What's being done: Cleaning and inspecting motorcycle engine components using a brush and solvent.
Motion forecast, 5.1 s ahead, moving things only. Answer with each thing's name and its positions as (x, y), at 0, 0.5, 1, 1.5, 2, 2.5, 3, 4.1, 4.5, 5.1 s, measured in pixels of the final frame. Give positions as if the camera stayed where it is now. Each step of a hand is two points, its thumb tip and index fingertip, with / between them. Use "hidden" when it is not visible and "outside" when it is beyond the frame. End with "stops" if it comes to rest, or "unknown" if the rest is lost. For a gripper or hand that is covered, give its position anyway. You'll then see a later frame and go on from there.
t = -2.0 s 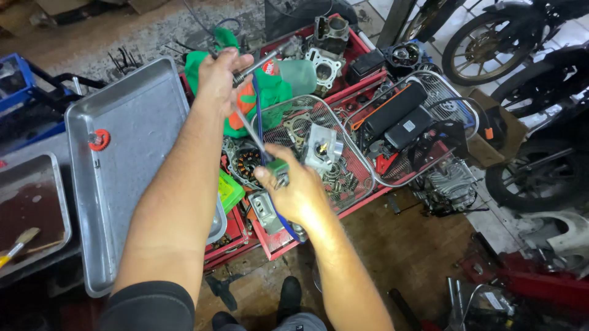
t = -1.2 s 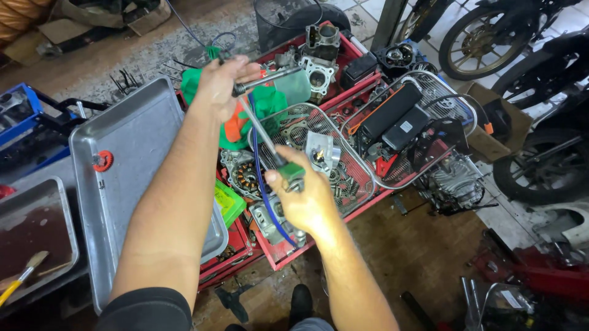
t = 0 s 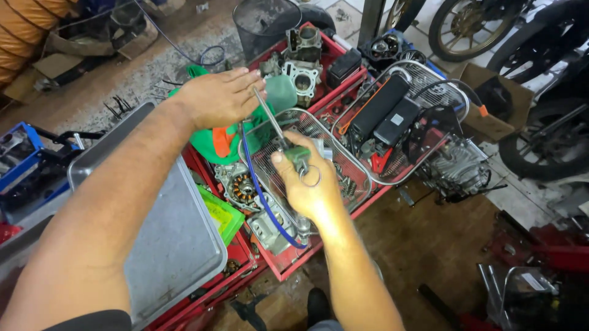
green air blow gun with blue hose: (295, 154) (302, 175) (294, 188) (304, 181) (291, 182) (273, 202) (279, 191) (307, 175) (275, 196) (256, 204)
steel gear shift shaft: hidden hidden hidden hidden (262, 114) (261, 107) (259, 105) (238, 75) (228, 80) (213, 101)
left hand: (252, 95)/(259, 90) (241, 89)/(266, 67) (248, 86)/(269, 62) (249, 82)/(257, 61) (246, 84)/(252, 78) (247, 81)/(252, 70) (249, 75)/(250, 69) (217, 39)/(211, 35) (193, 58)/(195, 62) (179, 117)/(198, 111)
right hand: (276, 154)/(286, 134) (283, 178)/(294, 153) (275, 193)/(287, 161) (283, 186)/(293, 158) (270, 181)/(279, 151) (252, 202)/(264, 170) (262, 194)/(274, 166) (291, 176)/(304, 155) (259, 205)/(262, 176) (246, 212)/(244, 185)

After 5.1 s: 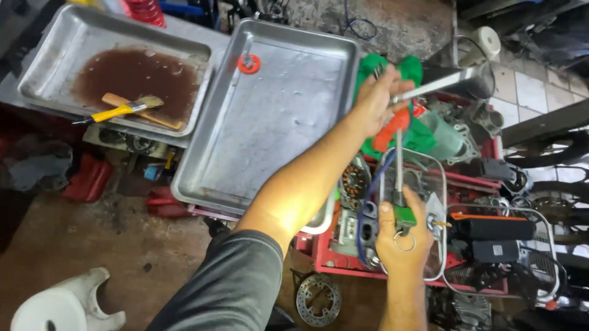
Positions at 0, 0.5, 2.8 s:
green air blow gun with blue hose: (403, 214) (449, 206) hidden
steel gear shift shaft: (425, 88) (253, 110) hidden
left hand: (389, 68)/(397, 76) (255, 134)/(254, 127) outside
right hand: (385, 209)/(407, 191) (429, 199)/(457, 190) (301, 282)/(303, 283)

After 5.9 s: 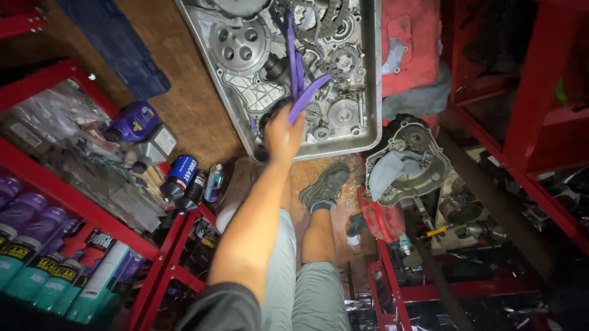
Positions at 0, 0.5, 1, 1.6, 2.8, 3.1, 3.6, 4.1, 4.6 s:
curved purple chain guide: (306, 98) (314, 118) (310, 140) (357, 101) outside outside outside outside outside
thin purple chain guide: (294, 60) (289, 88) (324, 86) (388, 84) outside outside outside outside outside
left hand: (304, 116)/(297, 116) (304, 131)/(299, 128) (305, 164)/(305, 149) (342, 120)/(354, 122) outside outside outside outside outside

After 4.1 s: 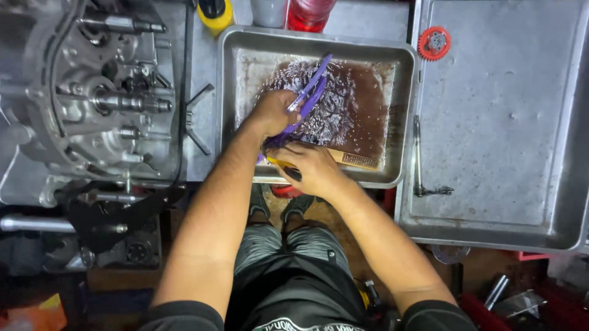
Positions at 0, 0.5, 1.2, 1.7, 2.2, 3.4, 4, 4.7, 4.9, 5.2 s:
curved purple chain guide: (310, 85) (303, 108) (301, 124) (323, 129) (315, 121) (309, 117) (304, 127) (311, 118) (310, 121) (301, 121)
thin purple chain guide: (296, 120) (301, 122) (301, 107) stops
yellow-handled paintbrush: (280, 165) (333, 133) (342, 118) (300, 146) (305, 142) (307, 132) (350, 112) (315, 129) (369, 111) (349, 116)
left hand: (299, 121)/(300, 109) (287, 150)/(285, 106) (273, 155)/(280, 137) (276, 148)/(283, 128) (275, 155)/(280, 135) (275, 129)/(275, 146) (280, 146)/(279, 144) (284, 145)/(276, 139) stops
right hand: (284, 161)/(283, 154) (332, 142)/(335, 131) (331, 129)/(338, 123) (292, 153)/(294, 147) (302, 155)/(301, 148) (301, 139)/(304, 134) (343, 120)/(344, 108) (315, 139)/(316, 130) (356, 124)/(361, 112) (339, 127)/(343, 114)

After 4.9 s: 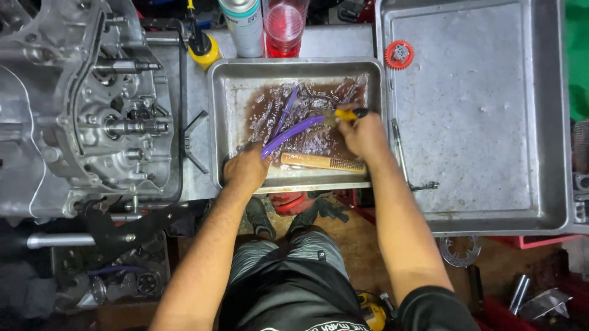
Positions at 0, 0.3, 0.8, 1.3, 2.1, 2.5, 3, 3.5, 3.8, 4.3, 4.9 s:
curved purple chain guide: (294, 131) (285, 132) (304, 121) (298, 127) (281, 126) (287, 119) (289, 113) (288, 121) (292, 121) (298, 132) (302, 133)
thin purple chain guide: (283, 115) (283, 115) (283, 115) (309, 112) (290, 136) (309, 118) (315, 127) (288, 136) (299, 131) (311, 137) (312, 140)
yellow-handled paintbrush: (344, 114) (326, 121) (316, 131) (312, 142) (320, 116) (293, 142) (277, 149) (309, 126) (337, 121) (329, 118) (330, 124)
left hand: (268, 158)/(261, 155) (269, 159)/(262, 154) (280, 157)/(272, 154) (277, 156)/(273, 150) (264, 158)/(267, 152) (271, 155)/(269, 150) (270, 159)/(267, 143) (270, 154)/(267, 143) (272, 154)/(268, 144) (280, 151)/(273, 155) (283, 165)/(276, 153)
right hand: (334, 127)/(337, 116) (320, 133)/(321, 120) (314, 145)/(313, 132) (308, 151)/(308, 139) (315, 127)/(315, 116) (294, 152)/(290, 140) (279, 154)/(275, 146) (313, 140)/(310, 126) (334, 131)/(337, 121) (327, 131)/(330, 120) (328, 134)/(332, 126)

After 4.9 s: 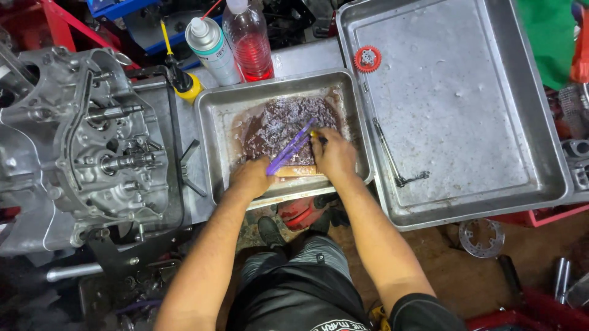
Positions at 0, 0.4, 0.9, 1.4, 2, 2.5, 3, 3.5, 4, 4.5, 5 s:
curved purple chain guide: (289, 147) (283, 137) (272, 129) (255, 119) (248, 117) (259, 129) (259, 120) (251, 128) (262, 120) (258, 115) (252, 110)
thin purple chain guide: (294, 152) (288, 147) (275, 134) (260, 126) (253, 125) (264, 129) (265, 122) (240, 130) (248, 114) (251, 110) (243, 103)
yellow-handled paintbrush: (315, 134) (318, 133) (287, 153) (293, 164) (287, 167) (287, 160) (320, 170) stops
clear plastic bottle of red solvent: (249, 44) (249, 44) (249, 44) (249, 44) (249, 44) (249, 44) (249, 44) (288, 9) (351, 152) (346, 164) (347, 167)
left hand: (276, 181)/(268, 170) (274, 168)/(270, 160) (271, 159)/(266, 157) (265, 131)/(266, 130) (257, 129)/(261, 128) (250, 134)/(264, 144) (254, 132)/(266, 139) (250, 135)/(250, 134) (253, 119)/(263, 128) (257, 112)/(267, 119) (258, 112)/(258, 114)
right hand: (314, 144)/(316, 136) (315, 140)/(317, 131) (280, 158)/(285, 148) (284, 169)/(286, 160) (278, 174)/(282, 169) (282, 160)/(279, 153) (296, 86)/(305, 51) (271, 46)/outside (348, 162)/(323, 130) (347, 169)/(326, 140) (348, 167)/(326, 137)

